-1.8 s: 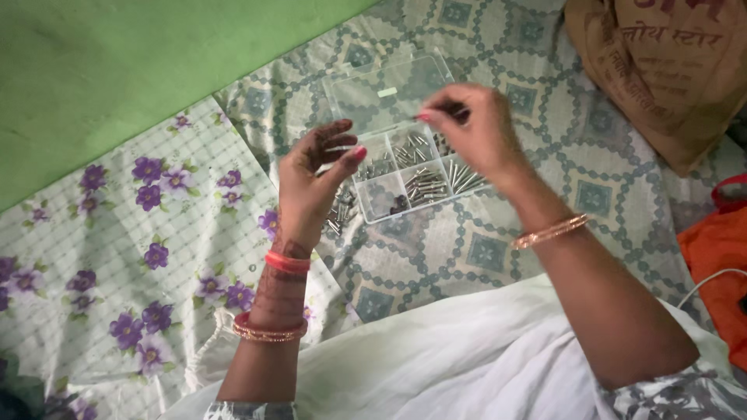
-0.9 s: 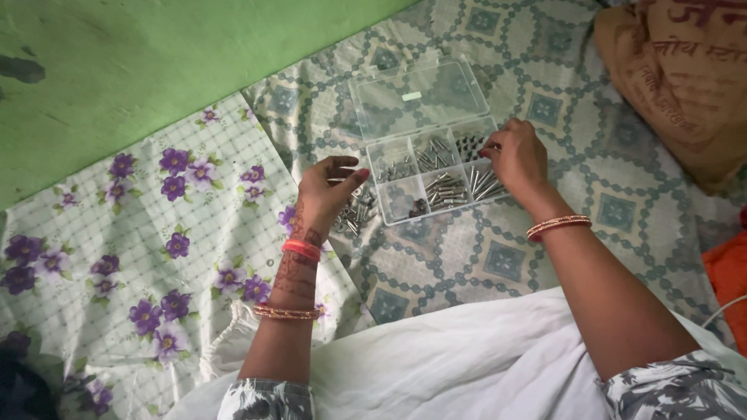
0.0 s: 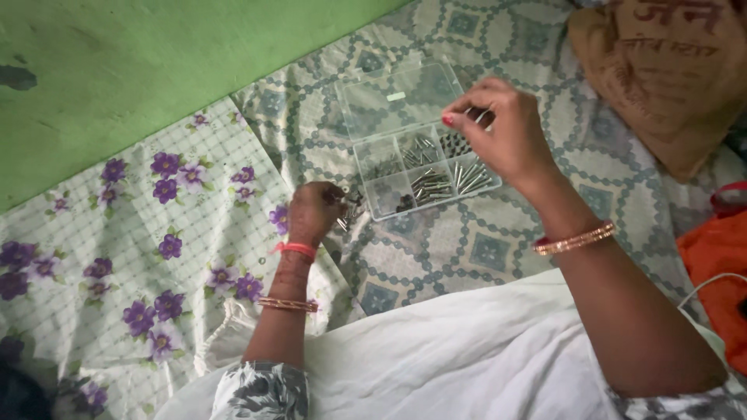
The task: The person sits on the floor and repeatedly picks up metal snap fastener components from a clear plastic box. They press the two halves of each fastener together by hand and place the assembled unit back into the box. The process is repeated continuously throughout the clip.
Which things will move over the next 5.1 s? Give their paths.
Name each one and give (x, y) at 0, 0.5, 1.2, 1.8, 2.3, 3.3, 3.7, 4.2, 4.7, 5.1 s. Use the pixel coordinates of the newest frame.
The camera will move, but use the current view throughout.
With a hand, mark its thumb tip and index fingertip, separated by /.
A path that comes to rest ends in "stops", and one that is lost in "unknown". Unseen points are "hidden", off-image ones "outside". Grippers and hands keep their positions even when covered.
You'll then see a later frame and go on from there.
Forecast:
small metal fastener pin: hidden hidden hidden (392, 148) (395, 150) (398, 150) (397, 148) (397, 149) (356, 167) (348, 176)
left hand: (345, 206)/(341, 194) (349, 195)/(346, 196) (347, 187)/(342, 184) (377, 149)/(385, 143) (390, 156)/(389, 146) (392, 155)/(389, 146) (387, 150)/(389, 145) (389, 154)/(389, 147) (378, 168)/(369, 151) (370, 176)/(360, 163)
right hand: (447, 116)/(449, 113) (411, 166)/(411, 157) (413, 158)/(412, 152) (405, 148)/(400, 147) (406, 151)/(399, 152) (405, 150)/(401, 152) (404, 150)/(403, 145) (404, 151)/(402, 146) (467, 133)/(468, 129) (466, 144)/(465, 136)

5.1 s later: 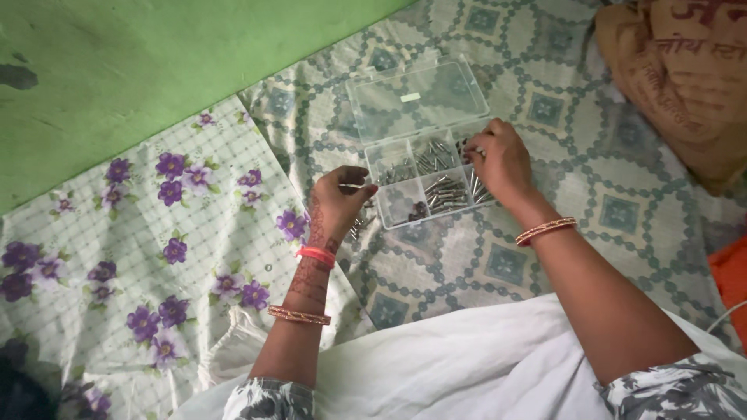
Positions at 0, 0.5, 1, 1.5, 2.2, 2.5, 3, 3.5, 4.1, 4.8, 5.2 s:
small metal fastener pin: hidden hidden hidden hidden hidden (342, 187) (398, 162) (406, 157) stops
left hand: (374, 186)/(365, 172) (366, 191)/(357, 175) (366, 214)/(368, 204) (365, 207)/(362, 206) (348, 194)/(348, 192) (353, 183)/(351, 179) (389, 161)/(397, 159) (395, 160)/(401, 150) (396, 161)/(394, 153) stops
right hand: (471, 154)/(470, 147) (474, 145)/(472, 140) (425, 146)/(424, 139) (425, 167)/(424, 159) (421, 155)/(416, 149) (421, 159)/(417, 151) (405, 168)/(406, 155) (416, 159)/(413, 152) stops

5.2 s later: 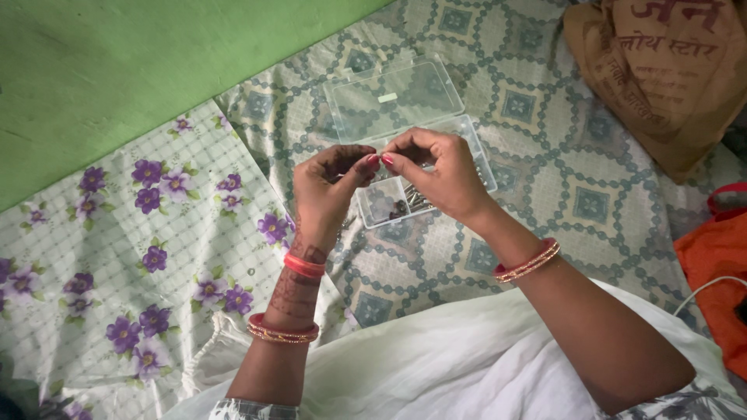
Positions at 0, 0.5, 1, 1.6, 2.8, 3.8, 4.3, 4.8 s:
small metal fastener pin: (379, 155) (378, 155) (379, 158) (351, 163) hidden hidden hidden hidden
left hand: (371, 159)/(371, 153) (372, 161)/(369, 153) (372, 165)/(369, 156) (352, 169)/(350, 163) (333, 202)/(328, 203) (380, 165)/(371, 155) (365, 159)/(362, 150) (370, 164)/(368, 152)
right hand: (389, 159)/(387, 156) (387, 159)/(385, 155) (388, 160)/(386, 155) (433, 130)/(430, 129) (463, 117)/(464, 111) (392, 155)/(388, 154) (386, 155)/(377, 151) (388, 153)/(381, 150)

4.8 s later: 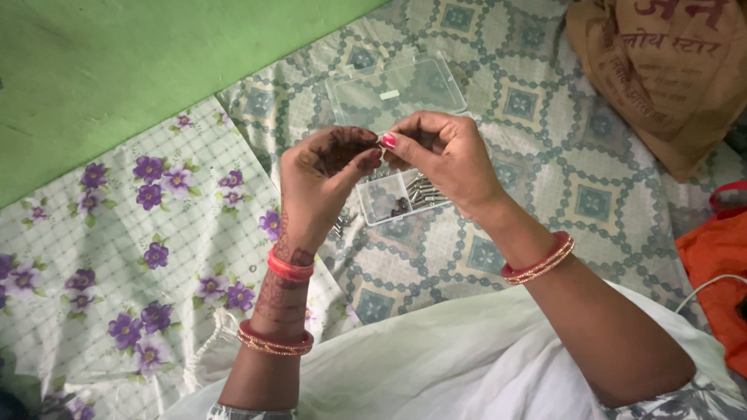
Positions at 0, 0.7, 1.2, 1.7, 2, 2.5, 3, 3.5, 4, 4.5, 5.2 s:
small metal fastener piece: (381, 142) (373, 142) (463, 93) (468, 121) hidden hidden hidden hidden hidden hidden hidden
left hand: (373, 154)/(372, 141) (362, 144)/(365, 137) (362, 153)/(347, 132) (319, 203)/(311, 188) (321, 207)/(316, 190) (341, 219)/(325, 193) (306, 196)/(310, 185) (312, 203)/(315, 199) (327, 205)/(325, 199) (317, 192)/(318, 185) (337, 172)/(339, 161)
right hand: (392, 142)/(385, 140) (384, 148)/(380, 140) (465, 94)/(467, 91) (468, 125)/(470, 123) (469, 121)/(468, 121) (444, 131)/(446, 122) (407, 183)/(407, 174) stops

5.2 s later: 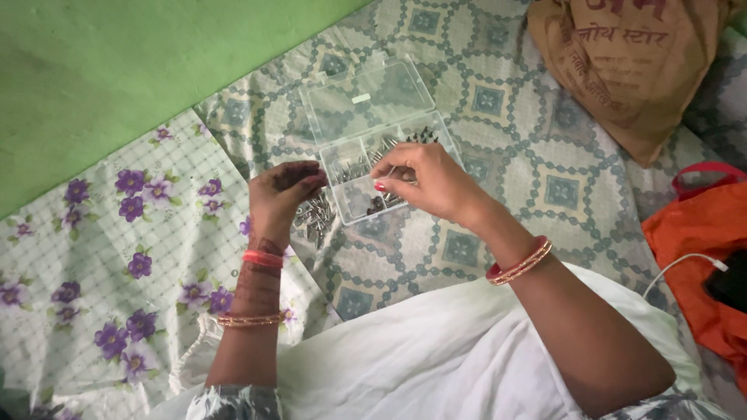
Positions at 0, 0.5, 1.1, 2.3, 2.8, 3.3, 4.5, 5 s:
small metal fastener piece: hidden hidden hidden (250, 207) (361, 165) (367, 162) (365, 163) (371, 154)
left hand: (312, 176)/(315, 166) (343, 165)/(345, 157) (207, 212)/(199, 199) (255, 204)/(258, 199) (357, 174)/(351, 160) (359, 170)/(358, 153) (356, 168)/(354, 156) (354, 167)/(350, 153)
right hand: (378, 184)/(377, 176) (368, 175)/(369, 162) (371, 179)/(369, 171) (371, 179)/(369, 171) (370, 164)/(365, 158) (377, 165)/(375, 158) (373, 166)/(370, 160) (379, 157)/(377, 151)

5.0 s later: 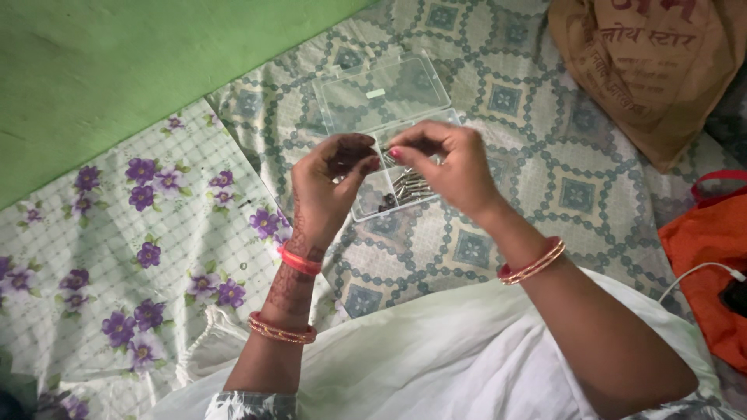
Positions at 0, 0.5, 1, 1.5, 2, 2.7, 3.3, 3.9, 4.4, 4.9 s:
small metal fastener piece: (389, 147) (440, 113) hidden hidden hidden hidden hidden hidden hidden hidden
small metal fastener piece: hidden hidden hidden hidden hidden (320, 168) (369, 144) (368, 149) (370, 143) (371, 140)
left hand: (370, 160)/(367, 145) (314, 191)/(309, 164) (309, 189)/(313, 175) (320, 200)/(316, 188) (328, 193)/(325, 189) (318, 169)/(316, 158) (362, 151)/(362, 132) stops
right hand: (396, 150)/(394, 144) (443, 114)/(445, 111) (441, 117)/(442, 117) (417, 111)/(417, 105) (407, 152)/(406, 145) (389, 145)/(386, 136) (378, 146)/(376, 147) (374, 152)/(374, 141) (378, 148)/(376, 139) (378, 143)/(376, 138)

